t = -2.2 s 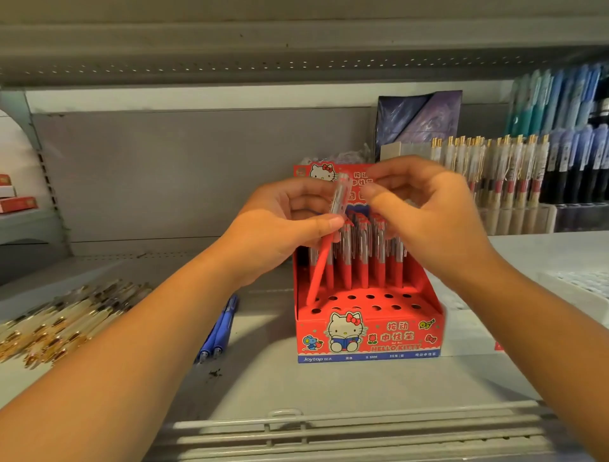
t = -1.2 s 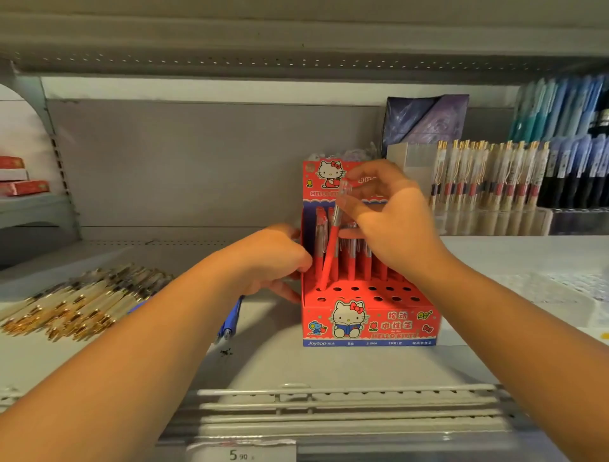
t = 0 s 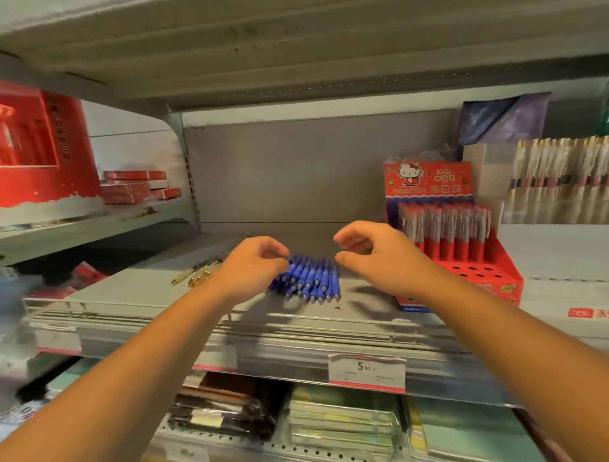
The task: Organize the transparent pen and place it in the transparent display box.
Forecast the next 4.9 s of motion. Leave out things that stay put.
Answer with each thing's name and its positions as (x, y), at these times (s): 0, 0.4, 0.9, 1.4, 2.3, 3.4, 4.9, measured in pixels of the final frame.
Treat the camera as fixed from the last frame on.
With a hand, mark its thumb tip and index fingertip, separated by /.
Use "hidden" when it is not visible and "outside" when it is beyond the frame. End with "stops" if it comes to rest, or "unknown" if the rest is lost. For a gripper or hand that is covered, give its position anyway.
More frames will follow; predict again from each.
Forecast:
bunch of transparent gold-tipped pens: (198, 273) (198, 273) (198, 273) (206, 272) (197, 275) (203, 214) (537, 183)
transparent gold-tipped pen: hidden hidden hidden hidden hidden (207, 204) outside
left hand: (284, 264)/(290, 257) (185, 254)/(186, 258) (205, 261)/(199, 265) (220, 263)/(204, 261) (206, 275)/(195, 281) (210, 217)/(210, 207) (564, 202)/(564, 183)
right hand: (335, 254)/(331, 242) (235, 255)/(239, 249) (219, 255)/(240, 253) (231, 261)/(236, 260) (226, 265)/(234, 256) (246, 212)/(242, 215) (593, 204)/(604, 172)

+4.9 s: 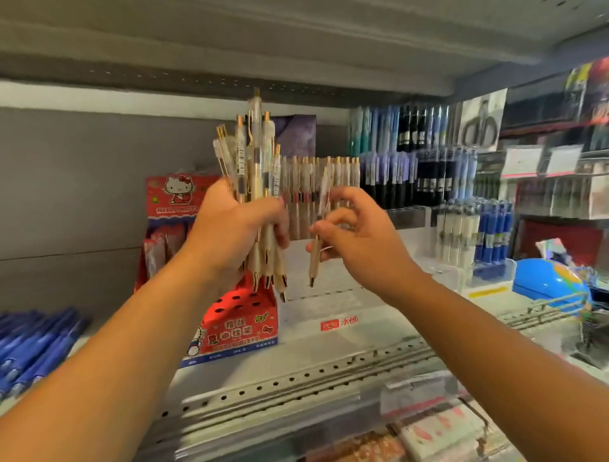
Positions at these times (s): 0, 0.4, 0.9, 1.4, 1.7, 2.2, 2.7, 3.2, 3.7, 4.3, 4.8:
bunch of transparent gold-tipped pens: (257, 205) (250, 234) (256, 251) (254, 256) stops
transparent gold-tipped pen: (320, 224) (300, 229) (298, 240) (284, 259) (286, 264) stops
transparent gold-tipped pen: hidden hidden hidden hidden hidden (289, 248) (317, 234) (298, 256) (301, 263) stops
left hand: (281, 225)/(283, 203) (272, 233)/(265, 219) (278, 249)/(271, 232) (276, 253)/(274, 235) (275, 252)/(275, 235) (284, 247)/(280, 225) (271, 244)/(270, 232) (275, 245)/(273, 220) (284, 249)/(277, 223) (279, 250)/(267, 218) (279, 249)/(268, 222)
right hand: (316, 223)/(322, 191) (287, 232)/(291, 185) (286, 239)/(288, 196) (276, 254)/(276, 225) (289, 234)/(282, 221) (277, 225)/(278, 219) (313, 199)/(327, 190) (291, 226)/(289, 220) (294, 217)/(288, 203) (268, 250)/(262, 222) (294, 220)/(297, 192)

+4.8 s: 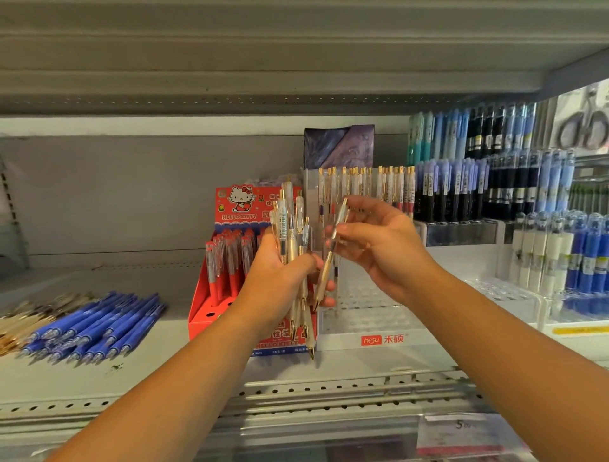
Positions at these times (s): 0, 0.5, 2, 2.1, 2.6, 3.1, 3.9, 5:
transparent gold-tipped pen: (330, 252) (372, 225) (349, 273) stops
transparent gold-tipped pen: hidden hidden (313, 264) (318, 263) (370, 238) (363, 256) (360, 271) (360, 271)
left hand: (320, 257)/(310, 230) (314, 249)/(303, 217) (324, 254)/(321, 228) (324, 253)/(321, 229) (320, 253)/(323, 243) (324, 247)/(323, 227) (335, 254)/(327, 229) (323, 252)/(327, 243)
right hand: (338, 229)/(342, 201) (381, 208)/(395, 183) (321, 241)/(321, 230) (328, 238)/(326, 228) (381, 202)/(388, 198) (360, 231)/(364, 215) (337, 213)/(337, 206) (386, 231)/(381, 207)

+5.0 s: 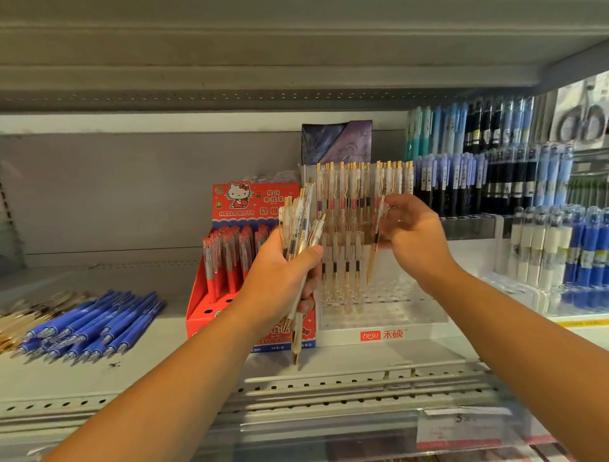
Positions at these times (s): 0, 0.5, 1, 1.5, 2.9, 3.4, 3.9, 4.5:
bunch of transparent gold-tipped pens: (299, 267) (299, 263) (301, 263) (302, 266) (297, 269) (298, 268) (326, 266) (351, 253)
transparent gold-tipped pen: (376, 238) (367, 257) (370, 265) stops
transparent gold-tipped pen: hidden hidden hidden (319, 263) (383, 255) (381, 264) hidden hidden
left hand: (321, 247)/(326, 238) (320, 248)/(324, 238) (321, 247)/(324, 235) (328, 246)/(330, 233) (317, 255)/(324, 234) (320, 246)/(316, 234) (346, 241)/(346, 215) (366, 231)/(368, 220)
right hand: (385, 226)/(380, 202) (373, 240)/(365, 222) (383, 252)/(370, 231) (319, 236)/(316, 242) (394, 239)/(390, 226) (388, 244)/(388, 237) (348, 258)/(340, 230) (408, 233)/(405, 218)

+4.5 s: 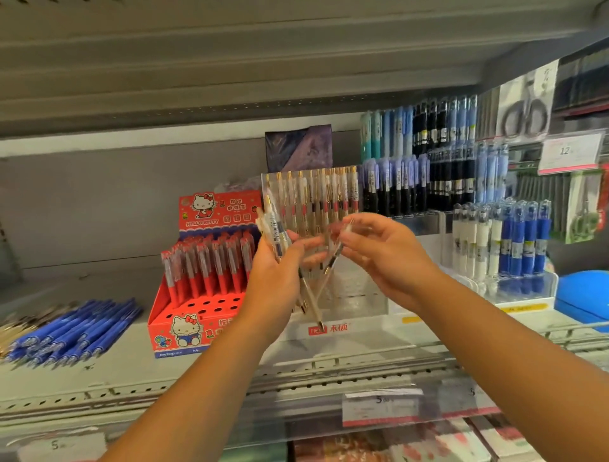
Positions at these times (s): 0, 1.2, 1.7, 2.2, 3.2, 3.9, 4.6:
bunch of transparent gold-tipped pens: (287, 259) (288, 267) (288, 269) (288, 280) (287, 271) (289, 271) (286, 264)
transparent gold-tipped pen: hidden hidden (298, 228) (325, 237) (351, 256) (352, 264) (352, 264)
left hand: (301, 238)/(302, 228) (303, 260)/(311, 255) (304, 258)/(302, 244) (303, 274)/(309, 247) (295, 257)/(303, 239) (297, 255)/(300, 234) (298, 254)/(309, 252)
right hand: (339, 237)/(338, 223) (337, 236)/(338, 230) (305, 218)/(305, 209) (330, 207)/(337, 195) (362, 240)/(352, 227) (351, 233)/(352, 222) (330, 217)/(328, 211)

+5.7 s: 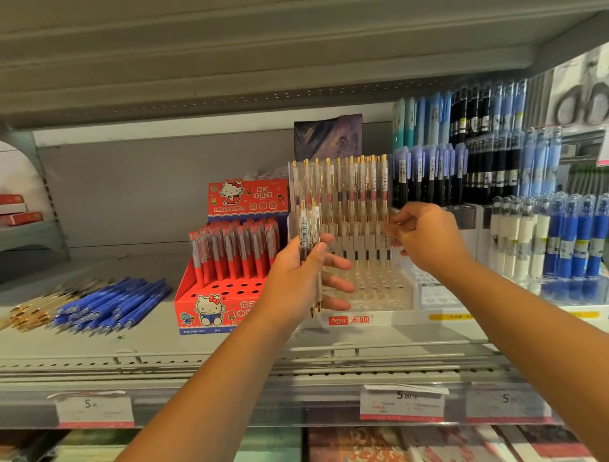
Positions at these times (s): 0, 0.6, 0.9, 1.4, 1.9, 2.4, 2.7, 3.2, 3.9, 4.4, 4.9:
bunch of transparent gold-tipped pens: (311, 254) (308, 252) (291, 247) (263, 249) (273, 248) (284, 255) (290, 259) (271, 254) (299, 263) (304, 266) (307, 270)
transparent gold-tipped pen: hidden (320, 248) (322, 227) (303, 235) (301, 259) hidden hidden hidden hidden hidden hidden
transparent gold-tipped pen: hidden hidden hidden hidden hidden hidden (300, 256) (327, 227) (316, 253) (314, 255) hidden
left hand: (325, 241)/(333, 237) (326, 238)/(339, 233) (304, 236)/(318, 231) (268, 244)/(275, 249) (282, 237)/(292, 235) (296, 246)/(307, 236) (301, 245)/(315, 232) (274, 241)/(292, 251) (304, 257)/(297, 238) (312, 263)/(302, 243) (316, 265)/(308, 248)
right hand: (386, 226)/(390, 226) (312, 223)/(314, 205) (326, 202)/(329, 183) (304, 213)/(303, 196) (307, 240)/(298, 224) (306, 217)/(300, 212) (299, 229)/(298, 208) (331, 205)/(337, 179) (307, 236)/(310, 222) (314, 244)/(311, 224) (301, 229)/(304, 218)

